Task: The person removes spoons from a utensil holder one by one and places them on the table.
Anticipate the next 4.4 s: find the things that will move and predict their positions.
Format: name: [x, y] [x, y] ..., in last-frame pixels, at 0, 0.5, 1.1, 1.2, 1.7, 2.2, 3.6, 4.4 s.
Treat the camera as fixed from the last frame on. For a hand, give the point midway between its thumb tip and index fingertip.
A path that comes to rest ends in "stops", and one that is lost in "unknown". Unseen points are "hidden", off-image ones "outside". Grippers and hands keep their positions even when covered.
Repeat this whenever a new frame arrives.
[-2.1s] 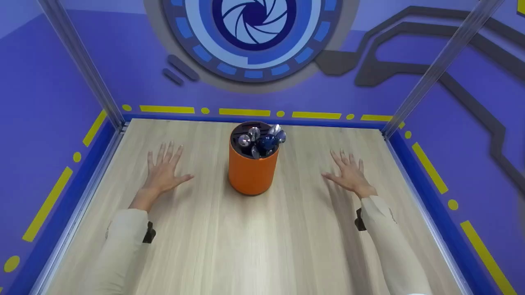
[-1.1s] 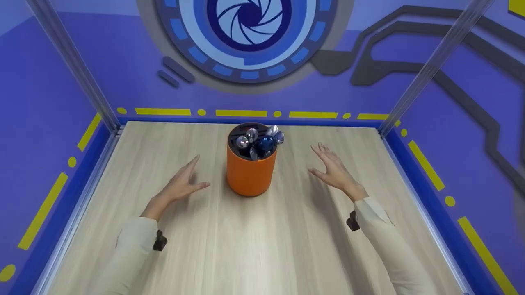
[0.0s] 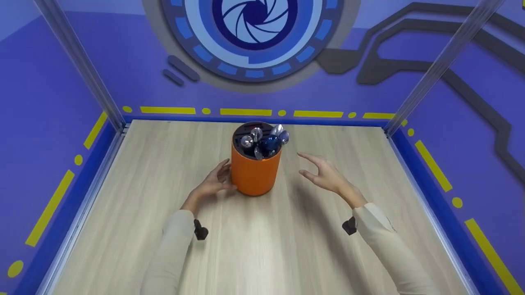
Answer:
spoon with white bunny handle: [284, 137] [284, 137] [284, 137] [284, 137] [284, 137] [283, 137] [279, 131] [279, 120]
right hand: [301, 166] [297, 156] [293, 148] [292, 149] [289, 147] [288, 146] [286, 134] [287, 119]

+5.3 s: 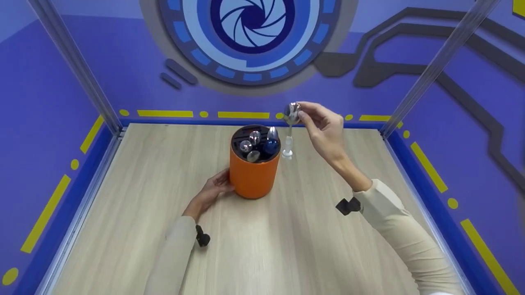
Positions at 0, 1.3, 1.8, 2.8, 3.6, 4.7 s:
spoon with white bunny handle: [290, 131] [292, 149] [292, 158] [292, 178] [286, 190] [285, 191]
right hand: [300, 113] [302, 128] [301, 136] [299, 155] [291, 168] [291, 172]

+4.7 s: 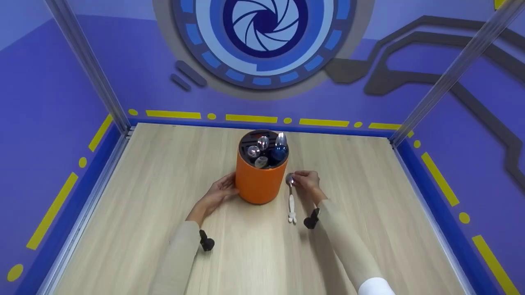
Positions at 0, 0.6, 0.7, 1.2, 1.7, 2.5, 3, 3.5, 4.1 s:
right hand: [297, 178] [298, 179] [299, 178] [306, 174] [308, 167] [300, 162] [296, 167] [283, 167] [269, 163]

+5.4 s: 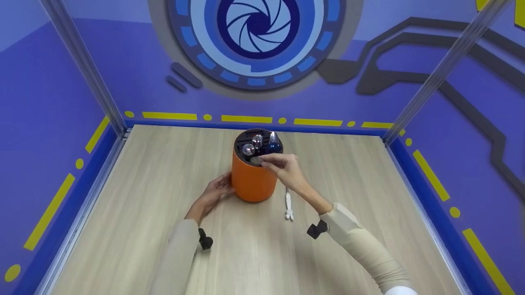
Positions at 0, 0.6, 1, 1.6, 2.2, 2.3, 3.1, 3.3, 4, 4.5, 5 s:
spoon with plain white handle: [256, 161] [262, 156] [267, 149] [273, 148] [280, 153] [281, 154] [285, 160] [286, 163] [294, 171] [295, 177] [298, 183]
right hand: [264, 164] [270, 161] [275, 151] [284, 142] [292, 141] [293, 141] [296, 145] [296, 147] [302, 153] [304, 159] [306, 163]

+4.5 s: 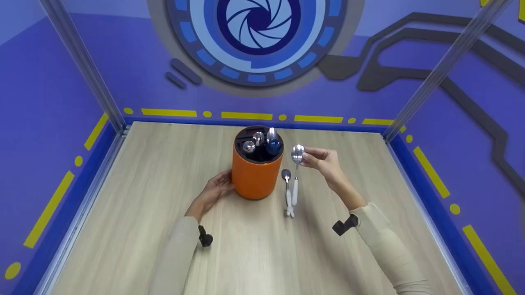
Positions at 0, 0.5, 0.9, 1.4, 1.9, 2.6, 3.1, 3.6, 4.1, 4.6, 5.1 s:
spoon with plain white handle: [296, 174] [299, 180] [298, 185] [299, 193] [299, 199] stops
right hand: [305, 156] [307, 160] [305, 167] [305, 175] [305, 180] [306, 183] [305, 183] [304, 183] [303, 183] [307, 182] [311, 177]

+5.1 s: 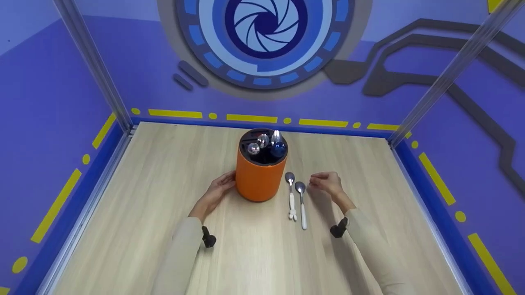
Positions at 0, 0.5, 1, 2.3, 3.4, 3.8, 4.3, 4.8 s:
dark blue spoon: [278, 149] [278, 149] [278, 149] [278, 149] [277, 153] [283, 148] [284, 146] [288, 143]
right hand: [315, 181] [308, 177] [305, 165] [289, 152] [286, 156] [291, 151] [294, 149] [297, 146]

